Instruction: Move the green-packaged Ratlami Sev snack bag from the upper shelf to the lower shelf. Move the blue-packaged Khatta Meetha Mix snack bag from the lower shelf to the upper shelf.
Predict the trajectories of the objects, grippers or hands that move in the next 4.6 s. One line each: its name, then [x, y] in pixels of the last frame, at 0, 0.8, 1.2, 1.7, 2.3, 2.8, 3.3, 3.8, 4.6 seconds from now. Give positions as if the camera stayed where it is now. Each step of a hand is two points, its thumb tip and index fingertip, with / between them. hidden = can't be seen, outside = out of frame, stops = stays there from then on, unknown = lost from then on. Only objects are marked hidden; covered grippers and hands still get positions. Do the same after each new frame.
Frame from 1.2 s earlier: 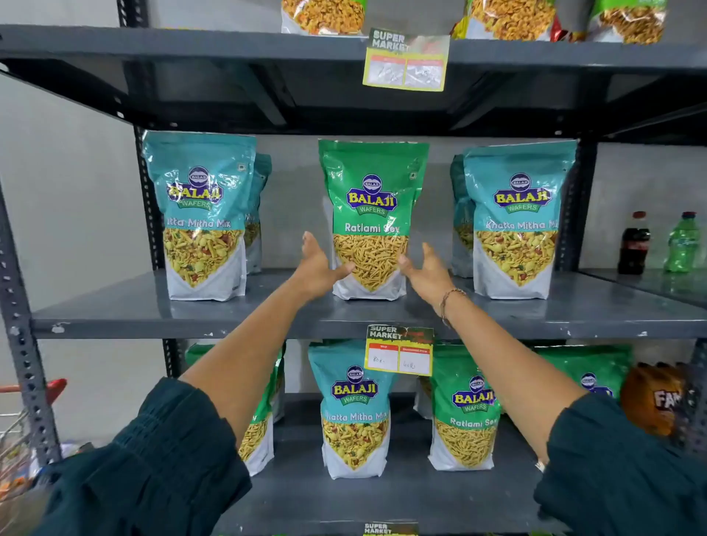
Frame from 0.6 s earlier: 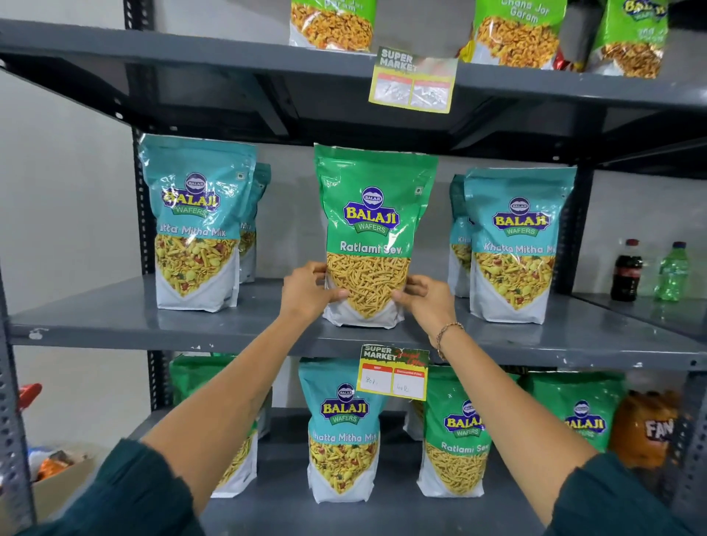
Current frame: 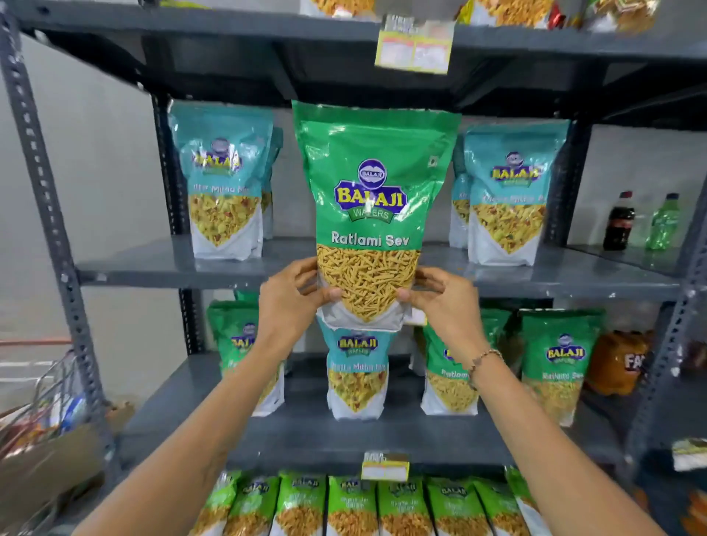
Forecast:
green Ratlami Sev snack bag: [371, 218] [284, 378] [271, 373] stops
blue Khatta Meetha Mix snack bag: [357, 370] [357, 370] [357, 370] [357, 370] [357, 370] [366, 355] [394, 383] [389, 338] [373, 173]
left hand: [342, 295]/[322, 262] [265, 437]/[245, 417] [251, 424]/[236, 406] [260, 418]/[244, 411] [349, 395]/[315, 373] [349, 404]/[335, 388] [367, 438]/[352, 413] [356, 406]/[342, 374] [347, 231]/[336, 224]
right hand: [395, 295]/[401, 274] [307, 431]/[317, 414] [289, 420]/[301, 406] [295, 417]/[304, 401] [372, 402]/[389, 383] [375, 411]/[387, 393] [398, 445]/[411, 417] [399, 415]/[413, 389] [385, 238]/[394, 229]

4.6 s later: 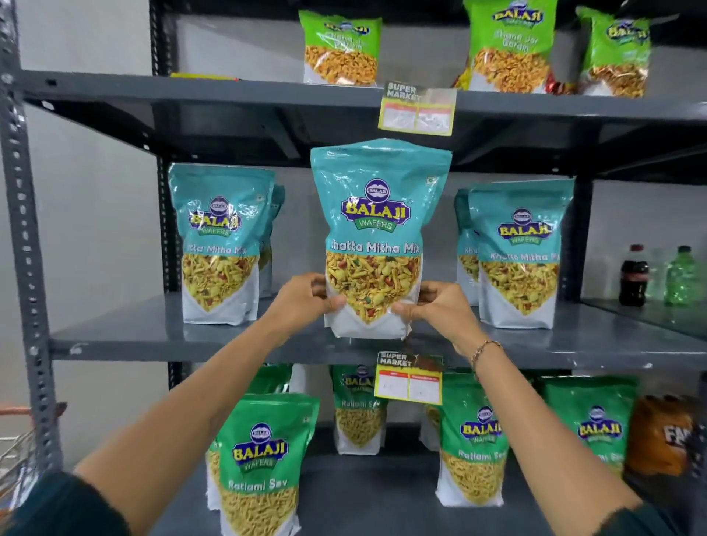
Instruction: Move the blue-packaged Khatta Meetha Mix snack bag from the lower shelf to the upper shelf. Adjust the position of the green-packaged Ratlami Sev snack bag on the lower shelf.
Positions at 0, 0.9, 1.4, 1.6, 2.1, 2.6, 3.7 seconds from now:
green Ratlami Sev snack bag: [262, 464] [262, 464] [262, 464] [262, 464] [262, 464] [262, 464] [364, 427]
blue Khatta Meetha Mix snack bag: [376, 238] [383, 252] stops
left hand: [348, 299]/[337, 289] [361, 298]/[352, 288] [364, 296]/[353, 291] [351, 280]/[346, 276] [282, 417]/[291, 423] [233, 529]/[213, 503] [349, 491]/[333, 474]
right hand: [390, 307]/[399, 295] [397, 305]/[401, 295] [395, 303]/[402, 297] [419, 284]/[421, 279] [324, 454]/[321, 455] outside/[305, 501] [382, 496]/[385, 474]

